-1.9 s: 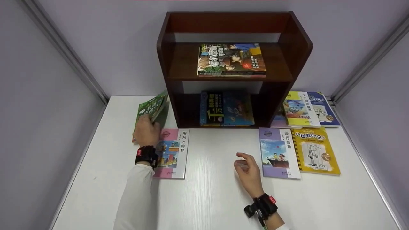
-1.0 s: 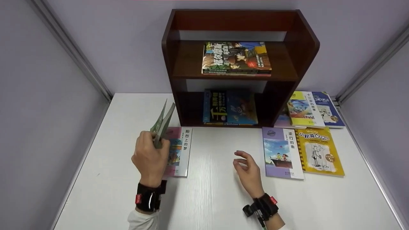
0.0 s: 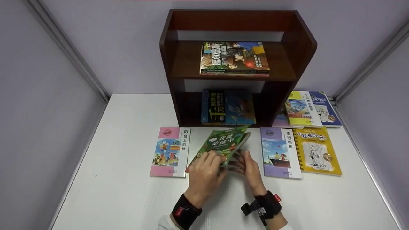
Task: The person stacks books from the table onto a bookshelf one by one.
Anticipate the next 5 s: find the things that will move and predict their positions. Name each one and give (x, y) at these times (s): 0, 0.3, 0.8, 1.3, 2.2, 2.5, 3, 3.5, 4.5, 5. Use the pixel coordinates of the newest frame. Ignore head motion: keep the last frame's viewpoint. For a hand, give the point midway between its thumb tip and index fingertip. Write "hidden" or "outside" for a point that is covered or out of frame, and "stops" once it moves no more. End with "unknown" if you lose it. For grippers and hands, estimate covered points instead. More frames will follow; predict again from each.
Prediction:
green illustrated book: (219, 147) (227, 151) (232, 150) (231, 150) (229, 150) (230, 146) (229, 143) (231, 141) (232, 121) (230, 113)
left hand: (222, 164) (233, 173) (235, 180) (217, 143) (207, 141) (201, 140) (200, 143) (204, 144) (208, 127) (208, 120)
right hand: (240, 150) (243, 152) (241, 152) (243, 154) (251, 154) (258, 152) (258, 155) (262, 151) (254, 128) (250, 120)

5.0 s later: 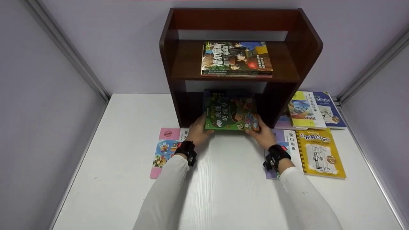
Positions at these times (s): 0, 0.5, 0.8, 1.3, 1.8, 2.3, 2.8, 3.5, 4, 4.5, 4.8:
left hand: (209, 121) (208, 121) (206, 120) (207, 119) (207, 119) (208, 121) (208, 120) (208, 119) (212, 120) (223, 146) (227, 157)
right hand: (252, 121) (251, 121) (252, 120) (253, 119) (251, 119) (253, 122) (252, 122) (254, 122) (264, 123) (293, 123) (314, 126)

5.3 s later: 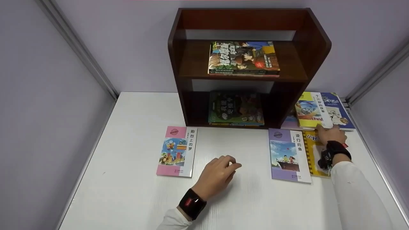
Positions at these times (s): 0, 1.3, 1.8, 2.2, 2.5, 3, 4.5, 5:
yellow and white book with bicycle picture: (313, 111) (319, 111) (330, 121) (330, 138) (307, 146) (255, 153) (239, 134) hidden
left hand: (236, 168) (233, 169) (229, 165) (230, 161) (232, 156) (224, 147) (209, 133) unknown
right hand: (328, 127) (335, 118) (354, 129) (362, 146) (341, 151) (289, 148) (267, 142) unknown

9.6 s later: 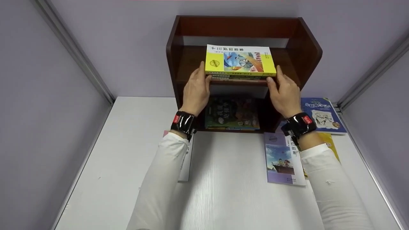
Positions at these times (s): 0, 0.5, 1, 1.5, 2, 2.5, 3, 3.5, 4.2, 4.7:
pink and white book: (187, 160) (187, 160) (187, 160) (187, 160) (175, 156) (178, 155) (193, 155) (218, 157) (230, 161) (235, 158)
left hand: (206, 68) (208, 78) (200, 107) (178, 136) (172, 153) (168, 149) (183, 147) (204, 151) (209, 145) (213, 147)
right hand: (273, 71) (277, 76) (267, 108) (241, 144) (229, 159) (227, 163) (223, 165) (230, 166) (248, 163) (260, 149)

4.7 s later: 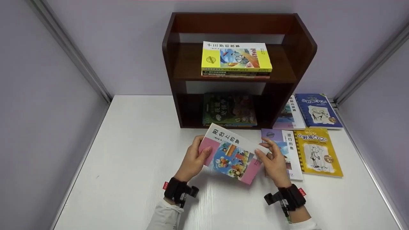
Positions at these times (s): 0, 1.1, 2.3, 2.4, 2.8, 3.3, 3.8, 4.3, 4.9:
pink and white book: (233, 153) (231, 129) (231, 113) (231, 114) (230, 113) (230, 112) stops
left hand: (211, 143) (209, 130) (213, 118) (211, 119) (211, 119) (208, 118) (207, 117) (212, 121) (213, 121)
right hand: (258, 144) (253, 139) (251, 119) stops

